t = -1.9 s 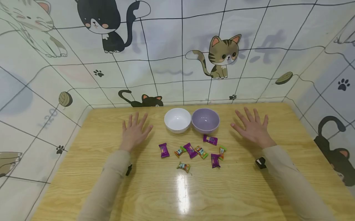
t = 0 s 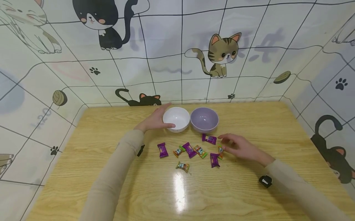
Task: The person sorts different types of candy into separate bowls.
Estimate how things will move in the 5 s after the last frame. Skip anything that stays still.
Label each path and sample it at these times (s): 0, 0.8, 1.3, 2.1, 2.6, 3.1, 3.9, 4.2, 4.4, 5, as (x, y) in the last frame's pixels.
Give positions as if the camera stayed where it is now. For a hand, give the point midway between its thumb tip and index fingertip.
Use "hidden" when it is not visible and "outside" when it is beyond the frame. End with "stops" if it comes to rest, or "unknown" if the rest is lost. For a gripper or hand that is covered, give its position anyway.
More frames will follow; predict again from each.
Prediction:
green and orange wrapped candy: (221, 152) (221, 150) (222, 148) (218, 141) (211, 136) (207, 129) (195, 120) (188, 116) (185, 114) (171, 120)
right hand: (222, 143) (220, 153) (221, 149) (218, 143) (211, 137) (207, 131) (194, 122) (188, 118) (183, 115) (183, 115)

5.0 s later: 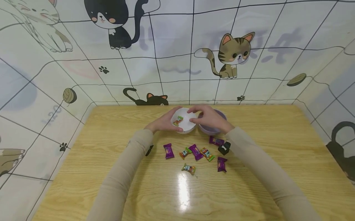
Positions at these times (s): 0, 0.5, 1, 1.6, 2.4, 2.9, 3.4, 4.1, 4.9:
green and orange wrapped candy: (189, 169) (189, 169) (189, 169) (189, 169) (189, 169) (189, 169) (188, 167) (188, 160) (199, 140)
right hand: (191, 117) (193, 120) (191, 125) (187, 135) (186, 158) (187, 166) (188, 168) (187, 161) (200, 141)

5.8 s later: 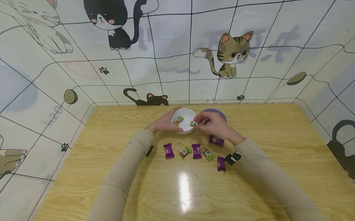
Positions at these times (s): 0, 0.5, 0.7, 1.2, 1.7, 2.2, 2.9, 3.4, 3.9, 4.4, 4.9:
green and orange wrapped candy: (195, 123) (190, 120) (187, 117) (188, 123) stops
right hand: (198, 124) (191, 119) (189, 117) (189, 116) (188, 123) (184, 131) (178, 143) (174, 148) (171, 149) (170, 149) (170, 153)

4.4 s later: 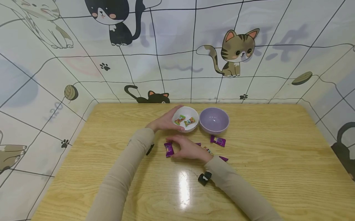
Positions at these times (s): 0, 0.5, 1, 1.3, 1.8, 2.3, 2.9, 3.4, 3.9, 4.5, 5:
purple wrapped candy: (169, 149) (170, 150) (171, 150) (171, 150) (172, 150) (175, 148) (192, 143) (208, 132) (216, 124) (216, 121) (213, 124)
right hand: (171, 148) (170, 152) (172, 152) (172, 152) (173, 152) (176, 149) (191, 144) (209, 133) (218, 125) (217, 121) (220, 120)

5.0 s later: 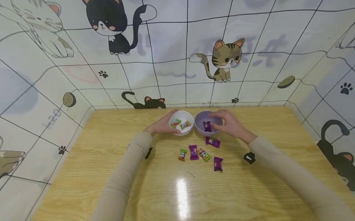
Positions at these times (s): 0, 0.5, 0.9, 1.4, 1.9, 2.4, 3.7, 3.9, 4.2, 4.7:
purple wrapped candy: (218, 164) (218, 164) (218, 164) (218, 164) (218, 164) (217, 162) (215, 156) (214, 154) (212, 150) (207, 141)
right hand: (213, 121) (216, 137) (216, 146) (219, 157) (221, 164) (219, 163) (218, 157) (217, 156) (215, 151) (210, 143)

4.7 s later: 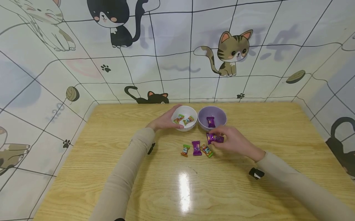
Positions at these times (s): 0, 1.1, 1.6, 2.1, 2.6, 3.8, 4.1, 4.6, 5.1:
purple wrapped candy: (211, 138) (209, 122) (207, 120) (208, 124) stops
right hand: (214, 140) (212, 123) (209, 118) (218, 119) (224, 125) (224, 138) (221, 140) (219, 143) (220, 145)

